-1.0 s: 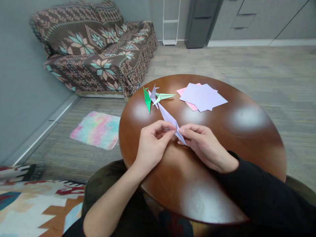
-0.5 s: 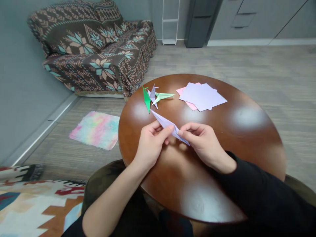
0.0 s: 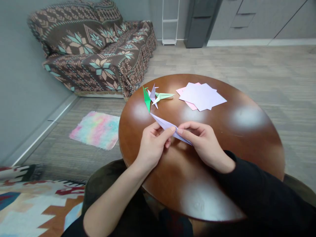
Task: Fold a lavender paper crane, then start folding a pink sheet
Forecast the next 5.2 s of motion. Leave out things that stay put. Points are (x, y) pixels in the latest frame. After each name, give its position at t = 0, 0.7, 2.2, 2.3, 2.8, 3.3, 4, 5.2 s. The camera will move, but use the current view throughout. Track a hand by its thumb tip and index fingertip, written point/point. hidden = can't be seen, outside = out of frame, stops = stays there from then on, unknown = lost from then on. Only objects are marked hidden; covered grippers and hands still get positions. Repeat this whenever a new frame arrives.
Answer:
partly folded lavender paper crane: (171, 129) (169, 130) (157, 124) (160, 125) (164, 115) (149, 113) (146, 109) (185, 132)
left hand: (177, 128)/(173, 132) (180, 129)/(176, 132) (165, 120)/(158, 126) (167, 121)/(161, 127) (176, 126)/(171, 133) (163, 118)/(157, 125) (160, 118)/(155, 125) (196, 125)/(190, 131)
right hand: (176, 132)/(177, 134) (176, 131)/(178, 135) (181, 127)/(177, 132) (175, 131)/(174, 136) (172, 131)/(174, 135) (176, 136)/(176, 137) (174, 138)/(175, 138) (192, 126)/(193, 132)

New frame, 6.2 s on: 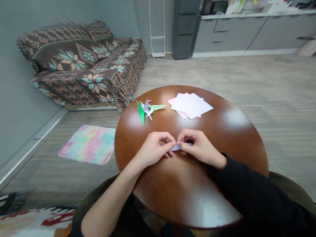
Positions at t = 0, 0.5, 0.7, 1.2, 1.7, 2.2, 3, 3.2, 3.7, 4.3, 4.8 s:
partly folded lavender paper crane: (175, 147) (175, 146) (174, 142) (171, 128) (173, 126) (170, 127) (166, 128) (156, 123) (171, 137) (171, 135) (172, 131)
left hand: (179, 144)/(177, 147) (175, 144)/(176, 147) (172, 138)/(172, 142) (173, 133)/(166, 126) (178, 137)/(170, 128) (171, 135)/(168, 135) (173, 135)/(170, 139) (165, 128)/(163, 129) (178, 142)/(177, 141) (175, 139)/(171, 143) (171, 134)/(167, 135)
right hand: (179, 144)/(180, 147) (181, 146)/(180, 147) (183, 143)/(183, 145) (180, 131)/(181, 135) (175, 137)/(177, 140) (171, 140)/(175, 144) (172, 143)/(175, 146) (174, 143)/(175, 144) (177, 136)/(178, 139) (175, 139)/(177, 142) (177, 137)/(178, 139)

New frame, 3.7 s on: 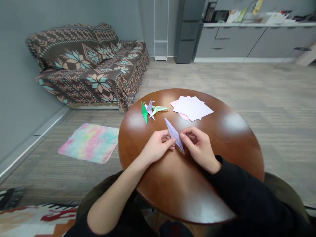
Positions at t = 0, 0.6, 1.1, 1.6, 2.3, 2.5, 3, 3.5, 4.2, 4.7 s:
partly folded lavender paper crane: (174, 136) (174, 134) (175, 131) (175, 131) (172, 133) (173, 133) (178, 136) (180, 138) (178, 134) (181, 148)
left hand: (181, 140)/(180, 140) (178, 137)/(174, 141) (175, 133)/(171, 134) (176, 133)/(172, 135) (176, 136)/(174, 138) (173, 132)/(175, 138) (176, 136)/(178, 141) (176, 139)/(174, 150) (173, 132)/(176, 139) (178, 134)/(177, 140)
right hand: (180, 135)/(181, 138) (178, 138)/(179, 140) (179, 136)/(180, 138) (180, 136)/(178, 136) (179, 137)/(176, 138) (179, 137)/(177, 139) (179, 136)/(177, 139) (179, 137)/(179, 140) (178, 141)/(171, 136) (178, 137)/(183, 133)

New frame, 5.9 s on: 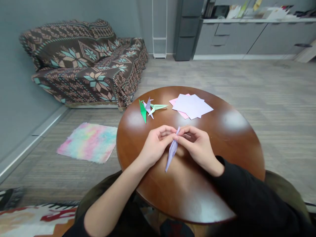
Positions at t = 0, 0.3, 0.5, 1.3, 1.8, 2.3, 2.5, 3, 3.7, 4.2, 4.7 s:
partly folded lavender paper crane: (172, 150) (167, 147) (168, 145) (175, 133) (173, 131) (174, 130) (177, 133) (176, 139) (175, 139) (174, 141) (178, 137)
left hand: (180, 135)/(178, 133) (177, 133)/(175, 132) (178, 132)/(173, 134) (179, 134)/(173, 133) (179, 133)/(176, 134) (178, 133)/(177, 133) (181, 136)/(176, 136) (180, 135)/(176, 134) (178, 135)/(175, 137) (178, 134)/(174, 139) (184, 141)/(176, 139)
right hand: (174, 138)/(178, 138) (173, 139)/(177, 135) (173, 137)/(178, 136) (174, 136)/(178, 136) (179, 135)/(175, 135) (180, 137)/(177, 138) (178, 138)/(180, 139) (176, 138)/(179, 136) (175, 138)/(181, 130) (173, 142)/(177, 136) (177, 135)/(182, 133)

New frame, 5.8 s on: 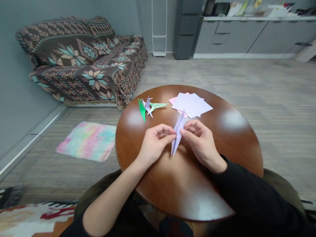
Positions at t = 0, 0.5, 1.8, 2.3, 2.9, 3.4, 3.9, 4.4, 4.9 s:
partly folded lavender paper crane: (178, 132) (179, 133) (172, 142) (172, 142) (171, 134) (173, 137) (172, 143) stops
left hand: (180, 136)/(174, 135) (179, 135)/(174, 130) (171, 142)/(174, 146) (174, 146)/(174, 148) (169, 135)/(165, 135) (172, 138)/(169, 131) (179, 144)/(173, 147) (181, 142)/(175, 139) (180, 141)/(172, 136)
right hand: (179, 131)/(185, 129) (176, 134)/(186, 131) (173, 142)/(177, 144) (174, 141)/(179, 147) (178, 134)/(181, 138) (178, 134)/(181, 136) (177, 138)/(179, 140) (173, 139)/(176, 136) (175, 137)/(180, 133)

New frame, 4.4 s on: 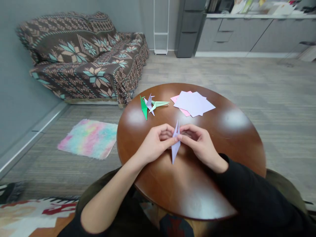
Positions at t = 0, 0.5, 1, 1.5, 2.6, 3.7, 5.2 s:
right hand: (177, 137)/(178, 134) (178, 135)/(183, 131) (180, 132)/(180, 133) (177, 138)/(180, 134) (182, 133)/(184, 140) (179, 134)/(182, 134) (178, 136)/(184, 133)

